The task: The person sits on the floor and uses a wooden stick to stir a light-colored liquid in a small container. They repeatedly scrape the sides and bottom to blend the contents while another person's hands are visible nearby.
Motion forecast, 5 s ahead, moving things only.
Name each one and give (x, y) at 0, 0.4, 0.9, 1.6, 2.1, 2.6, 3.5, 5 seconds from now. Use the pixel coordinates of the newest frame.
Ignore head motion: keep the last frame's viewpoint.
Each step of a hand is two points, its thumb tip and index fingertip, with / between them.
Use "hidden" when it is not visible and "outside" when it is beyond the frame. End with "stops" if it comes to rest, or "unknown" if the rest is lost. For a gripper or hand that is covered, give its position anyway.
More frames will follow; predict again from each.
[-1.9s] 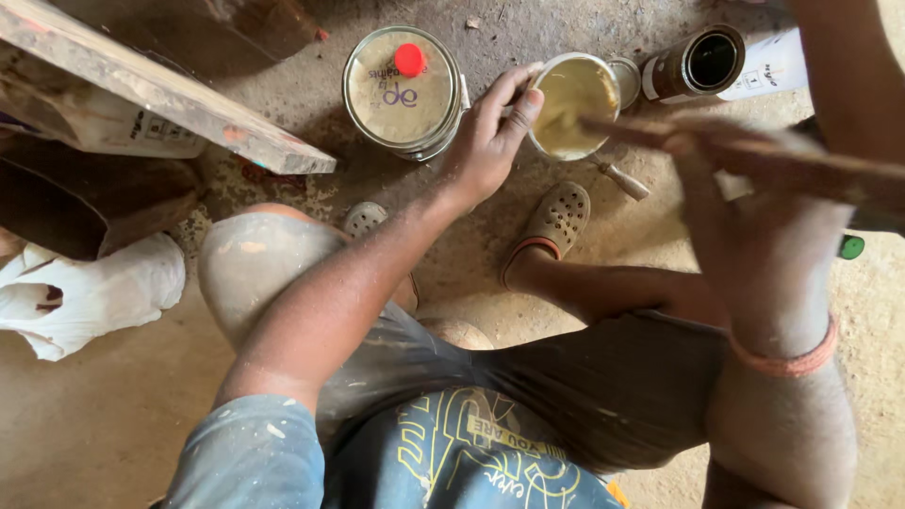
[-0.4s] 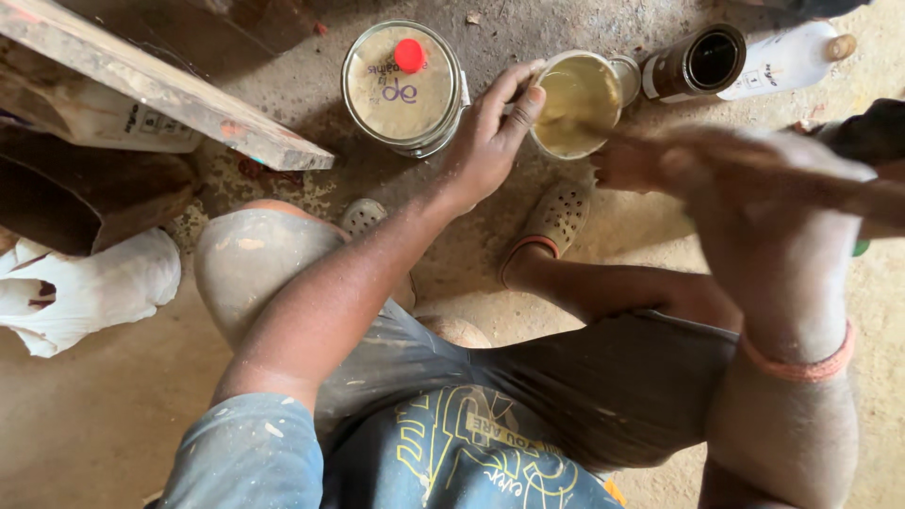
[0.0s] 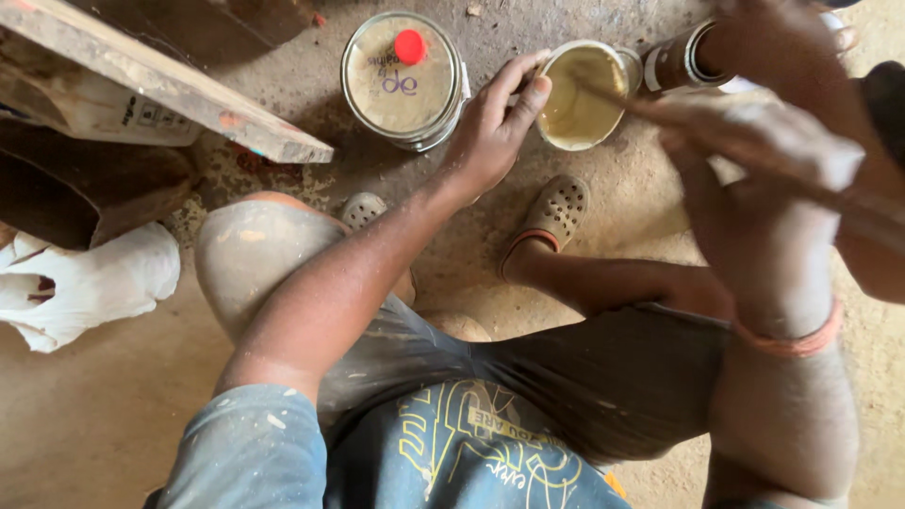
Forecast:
long wooden stick: (749, 153) (726, 191) (731, 129) (783, 149) (734, 154) (769, 157) (755, 142) (749, 134)
right hand: (667, 156)/(668, 129) (651, 172)/(660, 146) (701, 135)/(695, 119) (689, 125)/(689, 110) (668, 138)/(670, 115) (680, 132)/(679, 121) (684, 131)/(682, 119) (714, 130)/(708, 117)

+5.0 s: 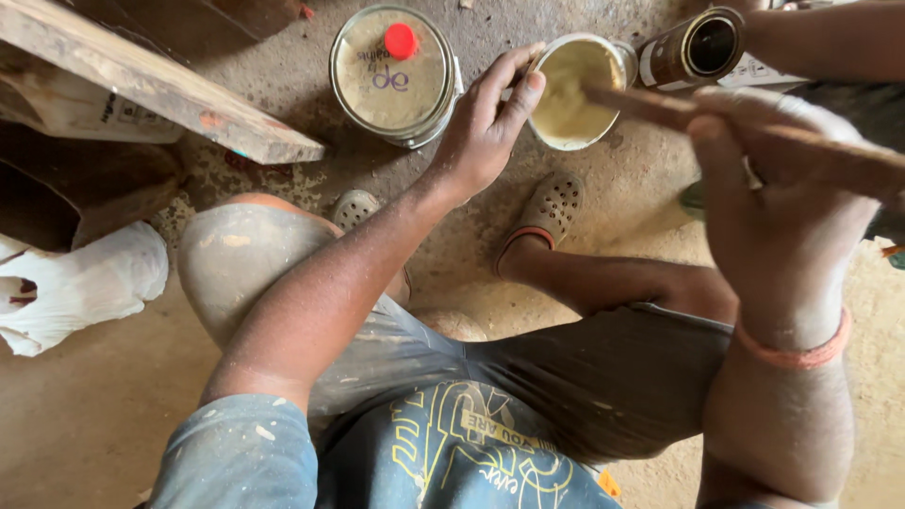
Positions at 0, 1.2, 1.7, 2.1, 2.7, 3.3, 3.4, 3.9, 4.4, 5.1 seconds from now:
long wooden stick: (745, 134) (742, 154) (731, 152) (729, 138) (751, 121) (751, 125) (743, 165) (760, 136) (755, 128) (760, 150)
right hand: (709, 130)/(703, 116) (680, 132)/(671, 123) (678, 138)/(679, 119) (687, 127)/(682, 118) (699, 126)/(686, 110) (698, 123)/(696, 111) (672, 144)/(675, 126) (690, 121)/(681, 112) (690, 129)/(686, 106) (681, 128)/(677, 112)

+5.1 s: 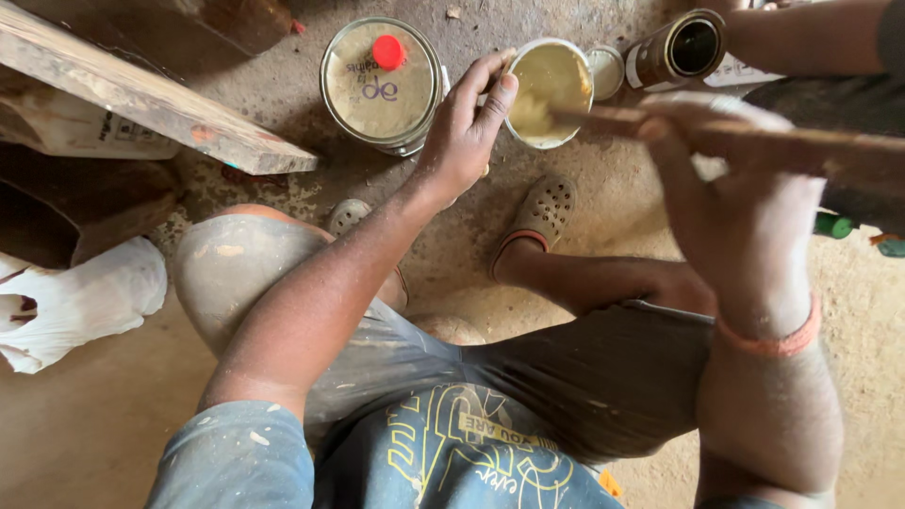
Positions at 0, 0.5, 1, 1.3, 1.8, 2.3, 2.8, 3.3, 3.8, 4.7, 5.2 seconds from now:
long wooden stick: (733, 141) (745, 126) (861, 260) (883, 215) (883, 251) (804, 151) (734, 133) (732, 160) (742, 151) (734, 136) (732, 134)
small white mixing container: (546, 92) (553, 89) (519, 97) (519, 94) (519, 96) (539, 91) (549, 89) stops
left hand: (511, 78)/(515, 50) (506, 88)/(510, 65) (484, 79)/(493, 57) (485, 77)/(493, 56) (487, 77)/(494, 57) (502, 80)/(505, 54) (510, 80)/(512, 54) stops
right hand: (656, 124)/(651, 108) (649, 112)/(645, 91) (620, 142)/(634, 122) (617, 126)/(628, 97) (615, 125)/(627, 101) (644, 113)/(646, 100) (651, 116)/(651, 104) (636, 130)/(637, 111) (634, 122)/(637, 119) (661, 122)/(658, 105) (649, 117)/(654, 96)

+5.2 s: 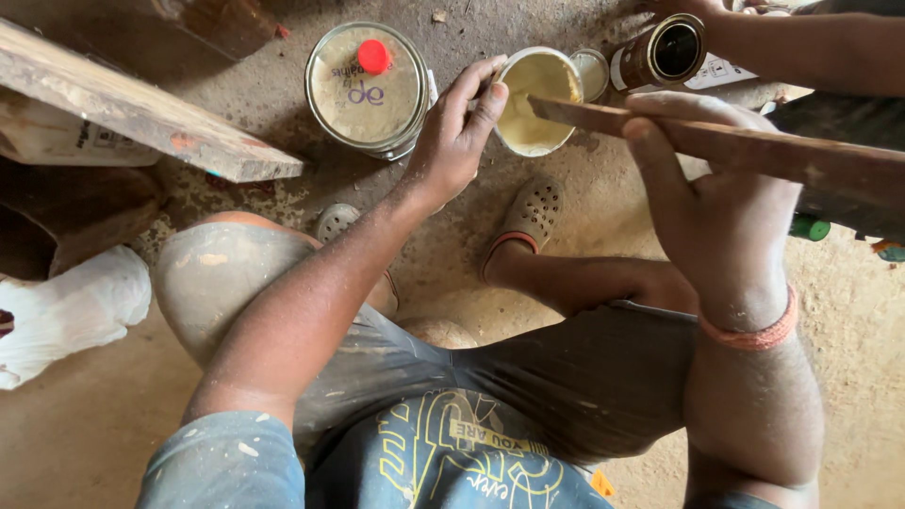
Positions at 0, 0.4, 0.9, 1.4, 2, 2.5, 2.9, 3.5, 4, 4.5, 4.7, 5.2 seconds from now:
long wooden stick: (718, 143) (721, 150) (726, 146) (743, 159) (771, 162) (743, 158) (681, 153) (693, 155) (667, 135) (686, 131) (688, 138) (680, 129)
right hand: (636, 125)/(642, 104) (639, 131)/(640, 116) (648, 121)/(649, 105) (632, 109)/(641, 99) (635, 125)/(645, 116) (640, 127)/(643, 114) (624, 140)/(622, 131) (639, 142)/(632, 134) (631, 135)/(623, 114) (660, 130)/(648, 113) (656, 135)/(655, 124) (624, 121)/(619, 109)

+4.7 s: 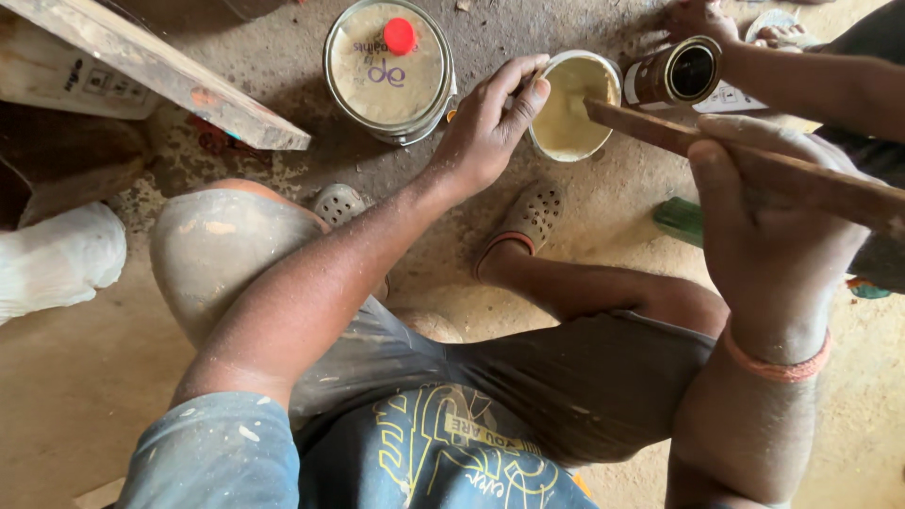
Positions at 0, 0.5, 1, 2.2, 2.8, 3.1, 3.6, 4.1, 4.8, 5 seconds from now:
long wooden stick: (745, 163) (744, 152) (744, 193) (759, 186) (760, 189) (757, 180) (742, 168) (770, 176) (766, 172) (757, 170)
right hand: (711, 155)/(713, 144) (685, 137)/(682, 125) (667, 153)/(673, 136) (681, 159)/(676, 148) (682, 164)/(675, 148) (684, 165)/(675, 150) (680, 159)/(674, 136) (670, 145)/(671, 131) (683, 151)/(687, 128) (676, 150)/(678, 134)

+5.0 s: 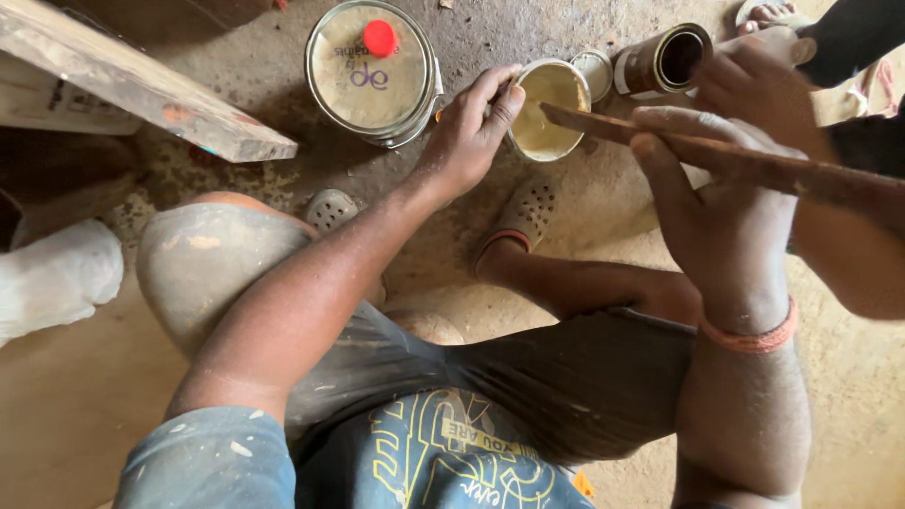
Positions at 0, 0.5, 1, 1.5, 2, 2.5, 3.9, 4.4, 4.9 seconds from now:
small white mixing container: (547, 110) (553, 110) (552, 114) (549, 110) (555, 108) (550, 110) (545, 92) stops
left hand: (516, 96)/(516, 74) (521, 96)/(521, 74) (522, 94)/(521, 70) (520, 91)/(522, 67) (522, 95)/(522, 73) (519, 93)/(519, 68) (509, 88)/(507, 57) stops
right hand: (646, 143)/(647, 126) (671, 145)/(670, 131) (651, 155)/(661, 145) (667, 141)/(662, 121) (655, 139)/(653, 123) (670, 148)/(669, 135) (703, 177)/(699, 153) (701, 173)/(698, 150) (699, 168)/(697, 147)

